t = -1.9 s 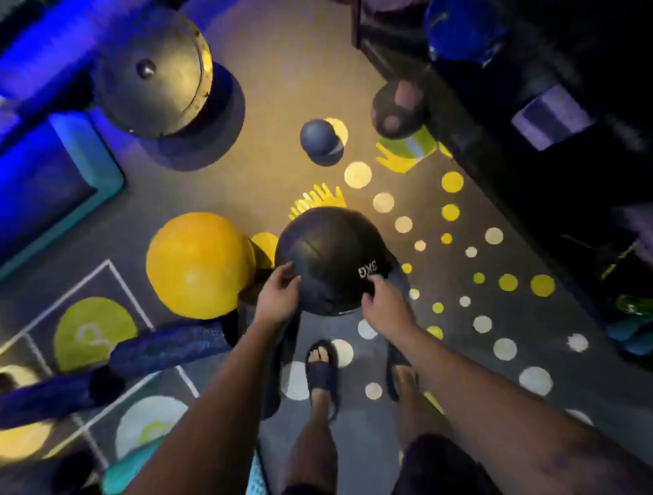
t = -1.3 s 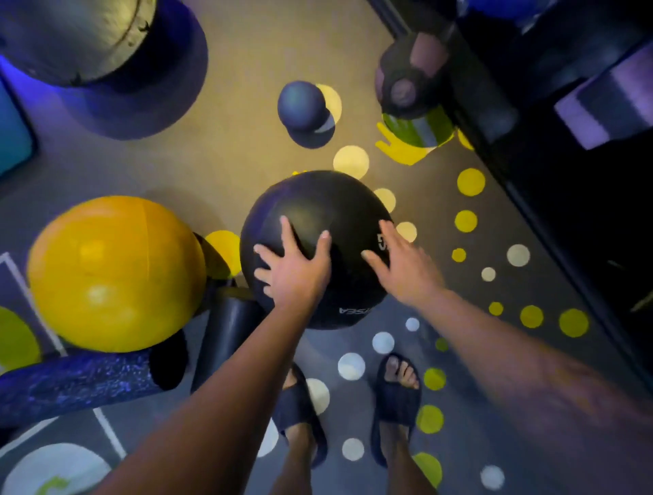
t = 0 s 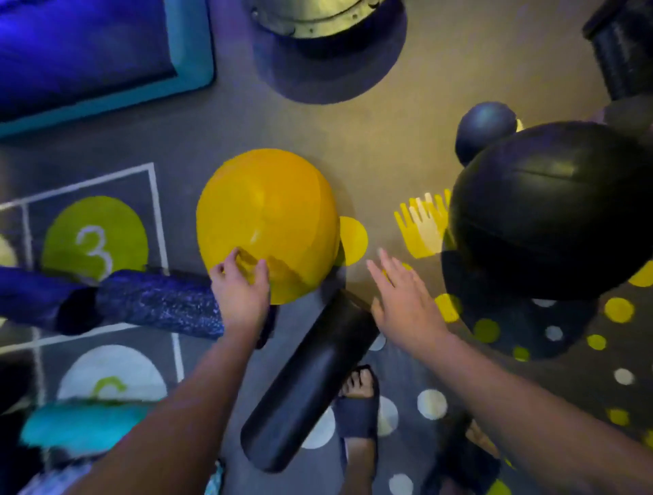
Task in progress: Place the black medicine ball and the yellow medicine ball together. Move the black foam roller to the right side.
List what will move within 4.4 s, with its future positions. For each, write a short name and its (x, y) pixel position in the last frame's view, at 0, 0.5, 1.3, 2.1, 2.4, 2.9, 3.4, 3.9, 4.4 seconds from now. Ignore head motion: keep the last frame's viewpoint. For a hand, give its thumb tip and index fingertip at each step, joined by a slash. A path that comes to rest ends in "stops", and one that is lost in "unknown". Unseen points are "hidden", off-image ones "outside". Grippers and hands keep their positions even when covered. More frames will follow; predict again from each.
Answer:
black medicine ball: (556, 209) (556, 209) (566, 188) (561, 197) (559, 199) (545, 210) stops
yellow medicine ball: (267, 225) (286, 215) (402, 122) (402, 120) (405, 135) stops
smooth black foam roller: (309, 380) (309, 380) (309, 380) (309, 380) (309, 380) (300, 357) (304, 331) (281, 354) (346, 486)
left hand: (264, 263)/(236, 256) (296, 226)/(259, 204) (460, 94)/(418, 54) (467, 84)/(446, 42) (413, 177)/(414, 121) outside/(205, 460) (256, 388)/(252, 364) (243, 358)/(246, 345) (334, 439)/(345, 430)
right hand: (376, 307)/(370, 264) (364, 245)/(363, 208) (526, 181)/(593, 107) (517, 182)/(589, 104) (511, 204)/(547, 132) outside/(331, 461) (277, 377)/(319, 365) (258, 368)/(302, 353) (349, 461)/(379, 422)

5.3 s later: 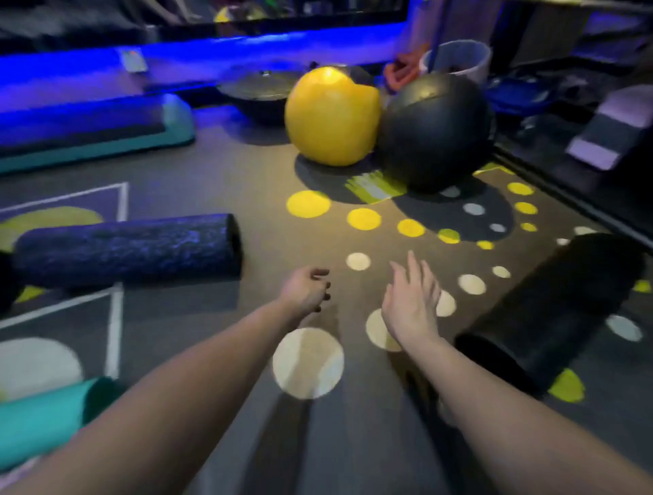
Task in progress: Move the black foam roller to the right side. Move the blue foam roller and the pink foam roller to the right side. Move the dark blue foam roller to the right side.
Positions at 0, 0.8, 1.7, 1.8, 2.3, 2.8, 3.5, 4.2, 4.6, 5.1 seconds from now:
light blue knobby foam roller: hidden outside (235, 397) (251, 387) (374, 313) (403, 329) (501, 287) (460, 266) stops
pink and lilac knobby foam roller: outside outside outside outside (268, 309) (294, 315) (444, 247) (413, 223) stops
dark blue speckled foam roller: (128, 251) (128, 251) (128, 251) (128, 251) (128, 251) (128, 251) (128, 251) (128, 251) (133, 265) (116, 307)
left hand: (322, 284)/(331, 276) outside outside outside (315, 309)/(285, 250) (286, 361)/(264, 287) (443, 278)/(415, 248) (154, 316)/(170, 281) (100, 346)/(94, 336) (148, 297)/(115, 337)
right hand: (392, 292)/(395, 268) (129, 456)/(185, 474) (201, 416)/(245, 365) (220, 399)/(261, 358) (358, 300)/(389, 311) (390, 314)/(422, 332) (500, 276)/(539, 284) (232, 266)/(233, 240) (180, 284)/(203, 286) (153, 328)/(195, 268)

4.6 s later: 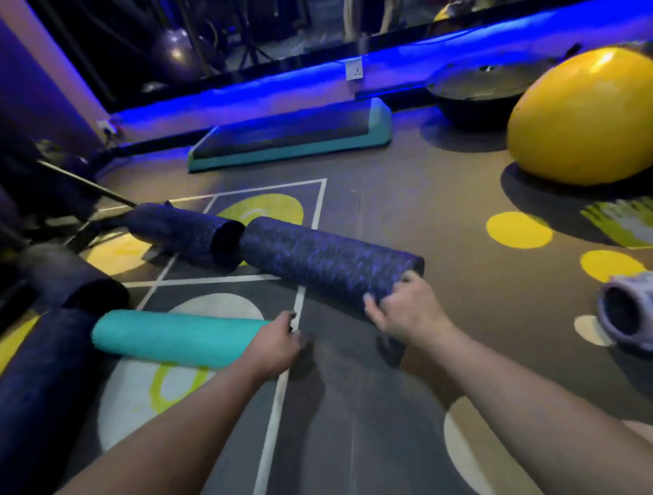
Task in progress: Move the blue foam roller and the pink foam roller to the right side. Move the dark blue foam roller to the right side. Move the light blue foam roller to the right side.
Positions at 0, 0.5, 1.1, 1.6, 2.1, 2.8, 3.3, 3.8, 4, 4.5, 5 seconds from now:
dark blue speckled foam roller: (332, 263) (309, 297) (442, 246) outside outside stops
smooth teal foam roller: (189, 339) (189, 339) (189, 339) (189, 339) (189, 339) (189, 339) (135, 401) (217, 325) (351, 258) outside hidden
left hand: (295, 333)/(291, 320) (342, 302)/(304, 326) (470, 277)/(451, 281) outside (562, 338)/(588, 323) (132, 470)/(147, 430) (104, 411)/(103, 393) (207, 337)/(203, 345) (313, 309)/(312, 290) (611, 368)/(618, 334) (189, 306)/(201, 283)
right hand: (371, 297)/(390, 304) (341, 337)/(385, 282) (472, 307)/(517, 304) outside outside (193, 440)/(217, 369) (204, 445)/(234, 373) (224, 430)/(271, 383) (318, 364)/(366, 350) outside (291, 314)/(318, 299)

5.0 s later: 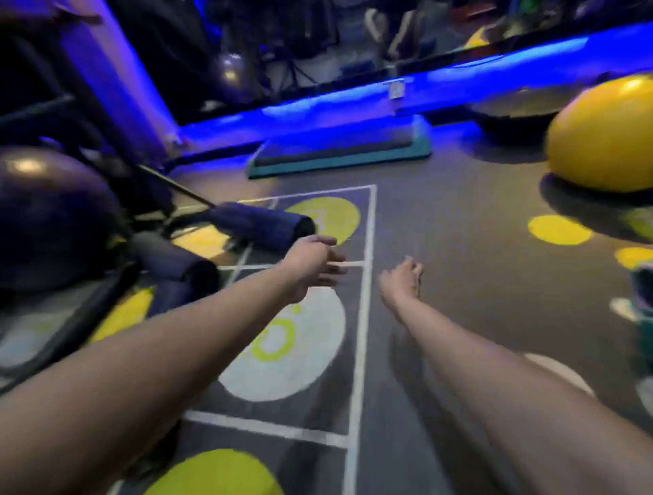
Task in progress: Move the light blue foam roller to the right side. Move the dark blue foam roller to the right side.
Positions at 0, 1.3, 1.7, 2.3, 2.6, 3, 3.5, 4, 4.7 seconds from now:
dark blue speckled foam roller: (168, 301) (295, 282) (572, 264) outside outside stops
dark blue speckled foam roller: (262, 227) (262, 227) (262, 227) (262, 227) (262, 227) (262, 227) (262, 227) (257, 225) (253, 249)
left hand: (335, 256)/(339, 243) (308, 293)/(300, 283) (555, 260)/(547, 291) outside (478, 310)/(489, 298) (276, 268)/(280, 255) (183, 234)/(195, 235) (228, 207)/(239, 210) (258, 225)/(266, 244)
right hand: (386, 275)/(402, 267) (324, 289)/(344, 298) (604, 251)/(604, 270) outside (647, 340)/(587, 326) (355, 263)/(341, 273) (247, 223)/(258, 229) (263, 212)/(280, 203) (269, 227)/(291, 234)

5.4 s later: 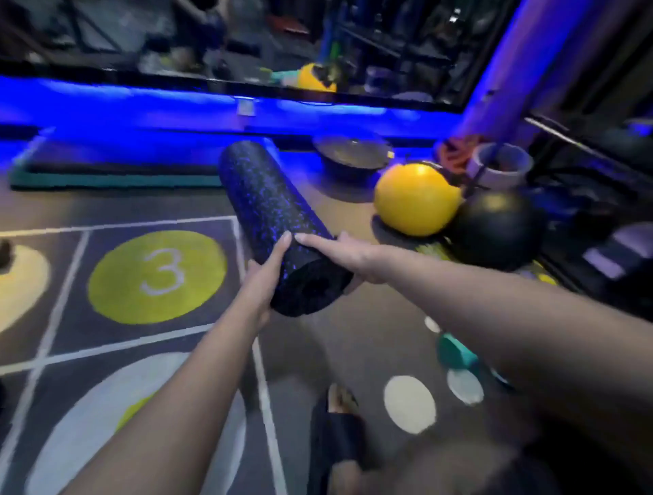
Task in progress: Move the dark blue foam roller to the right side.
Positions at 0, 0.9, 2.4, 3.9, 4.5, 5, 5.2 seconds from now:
dark blue speckled foam roller: (283, 227) (594, 364) hidden outside stops
dark blue speckled foam roller: hidden hidden outside (596, 389) (588, 396) hidden hidden
left hand: (291, 231)/(280, 250) (474, 325)/(473, 313) outside (572, 420)/(584, 405) (602, 389)/(604, 396) outside outside
right hand: (295, 235)/(324, 248) (540, 350)/(540, 351) outside/(1, 379) (550, 418)/(612, 435) (562, 423)/(614, 454) outside outside

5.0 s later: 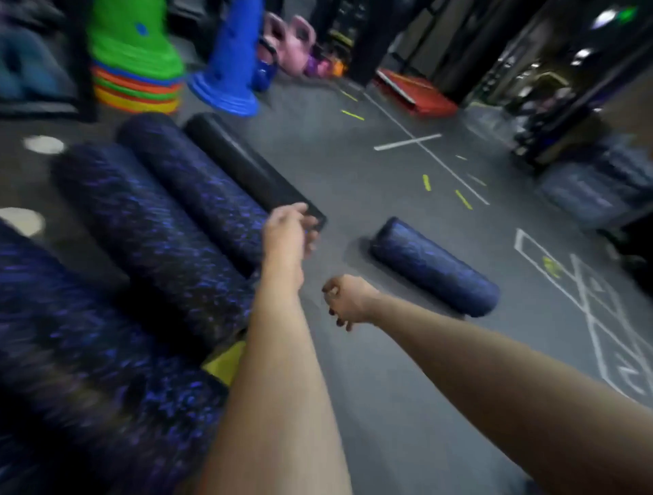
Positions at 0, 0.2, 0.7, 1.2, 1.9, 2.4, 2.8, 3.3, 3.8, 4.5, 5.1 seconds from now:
dark blue speckled foam roller: (435, 266) (435, 266) (435, 266) (443, 272) (447, 331) (357, 288) (206, 239) (336, 280) stops
dark blue speckled foam roller: hidden outside hidden hidden hidden hidden hidden hidden outside (535, 458) (549, 358)
left hand: (295, 218)/(305, 206) (401, 278)/(414, 265) (397, 311)/(404, 297) (440, 299)/(435, 277) (417, 350)/(409, 342) (388, 310)/(342, 299) (248, 232)/(183, 232) (445, 331)/(452, 313) outside/(518, 481) (423, 368)/(407, 380) (391, 296)/(359, 291)
right hand: (335, 298)/(326, 300) (431, 327)/(417, 315) (439, 340)/(435, 325) (456, 290)/(471, 271) (443, 351)/(440, 285) (404, 269)/(384, 259) (334, 278)/(323, 254) (476, 352)/(465, 341) outside/(597, 466) (485, 399)/(458, 397) (422, 272)/(408, 258)

